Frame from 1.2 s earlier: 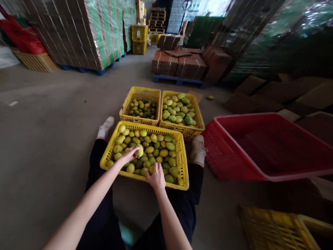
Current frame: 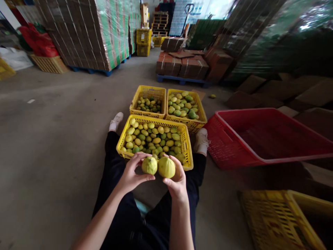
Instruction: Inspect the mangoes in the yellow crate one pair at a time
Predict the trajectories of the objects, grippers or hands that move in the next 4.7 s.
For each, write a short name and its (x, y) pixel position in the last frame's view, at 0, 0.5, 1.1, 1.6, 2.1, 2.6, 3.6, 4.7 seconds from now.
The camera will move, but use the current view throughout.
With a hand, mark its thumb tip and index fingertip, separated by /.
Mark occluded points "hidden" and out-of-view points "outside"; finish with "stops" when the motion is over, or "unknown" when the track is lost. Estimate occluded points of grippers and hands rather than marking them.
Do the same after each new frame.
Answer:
bumpy yellow-green mango: (149, 165) (142, 164) (141, 166) (144, 164) (139, 165) (135, 167) (129, 174) hidden
round yellow mango: (166, 167) (163, 166) (159, 164) (160, 166) (157, 167) (156, 169) (181, 178) (172, 140)
left hand: (155, 177)/(151, 158) (144, 167)/(142, 159) (148, 178)/(143, 158) (141, 163)/(143, 154) (138, 158)/(143, 157) (133, 157)/(140, 155) (125, 163)/(131, 160) unknown

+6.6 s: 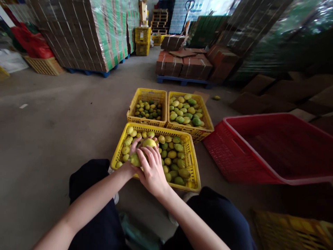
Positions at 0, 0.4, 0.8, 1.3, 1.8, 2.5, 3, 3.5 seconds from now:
bumpy yellow-green mango: (136, 160) (155, 149) (158, 145) (167, 149) (165, 155) (165, 148) (164, 149) (148, 175)
round yellow mango: (149, 145) (136, 143) (142, 145) (141, 143) (144, 149) (143, 145) (144, 145) (136, 139)
left hand: (140, 139)/(144, 137) (131, 129)/(140, 138) (137, 129)/(144, 136) (141, 134)/(143, 131) (145, 134)/(145, 140) (142, 137)/(143, 133) (142, 137)/(144, 133) (133, 132)/(136, 126)
right hand: (134, 164)/(134, 149) (147, 154)/(154, 138) (152, 146)/(156, 138) (170, 139)/(167, 137) (166, 141)/(165, 144) (168, 139)/(166, 136) (172, 141)/(166, 136) (150, 162)/(147, 159)

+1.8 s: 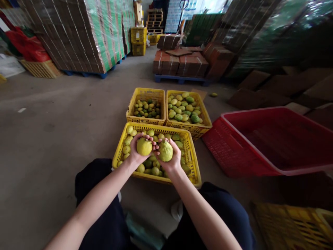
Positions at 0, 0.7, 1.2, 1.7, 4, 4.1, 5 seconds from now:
bumpy yellow-green mango: (165, 151) (165, 145) (164, 146) (149, 172) hidden hidden hidden
round yellow mango: (144, 147) (144, 143) (145, 143) (136, 137) hidden hidden hidden
green mango: hidden hidden hidden hidden hidden (138, 162) (180, 156)
left hand: (145, 132)/(145, 138) (142, 136)/(143, 131) (142, 136)/(144, 131) (133, 131)/(135, 124) unknown
right hand: (166, 138)/(165, 141) (168, 136)/(166, 133) (172, 138)/(166, 133) (151, 159)/(148, 157) (179, 144)/(182, 141) (180, 144)/(183, 140) (177, 144)/(179, 145)

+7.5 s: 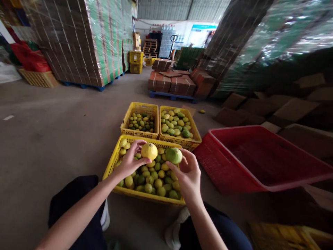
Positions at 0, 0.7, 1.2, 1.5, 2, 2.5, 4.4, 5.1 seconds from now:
green mango: (174, 156) (172, 158) (165, 159) (163, 159) (151, 156) (146, 155) hidden (137, 154)
smooth golden-yellow mango: (149, 151) (156, 154) (152, 155) (144, 157) (143, 162) (140, 165) (157, 159) (151, 158)
left hand: (153, 160)/(147, 145) (157, 159)/(155, 148) (149, 147)/(154, 153) (143, 146)/(152, 150) (142, 152)/(148, 152) (139, 149)/(148, 146) unknown
right hand: (167, 160)/(178, 150) (167, 165)/(176, 155) (168, 154)/(167, 157) (166, 156)/(164, 156) (146, 162)/(147, 153) (134, 173)/(142, 156) (151, 161)/(160, 155) (147, 163)/(154, 154)

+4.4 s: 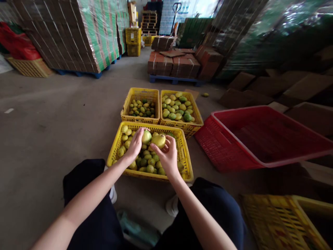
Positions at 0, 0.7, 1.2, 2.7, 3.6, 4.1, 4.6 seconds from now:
green mango: hidden (138, 138) (139, 139) hidden (141, 138) (145, 142) (146, 144)
smooth golden-yellow mango: (158, 141) (152, 141) (152, 140) (152, 143) (154, 146) (155, 148) (155, 149)
right hand: (152, 143)/(161, 138) (148, 145)/(155, 137) (147, 146)/(155, 138) (151, 143)/(153, 138) (159, 136)/(153, 139) (161, 136)/(155, 142) (157, 138)/(157, 144)

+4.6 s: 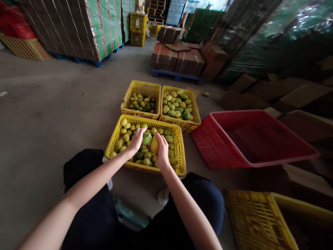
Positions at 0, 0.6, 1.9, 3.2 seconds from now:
green mango: (146, 138) (144, 133) (140, 133) (145, 130)
left hand: (146, 127)/(144, 132) (143, 124)/(145, 129) (138, 127)/(143, 125) (146, 125)/(148, 124)

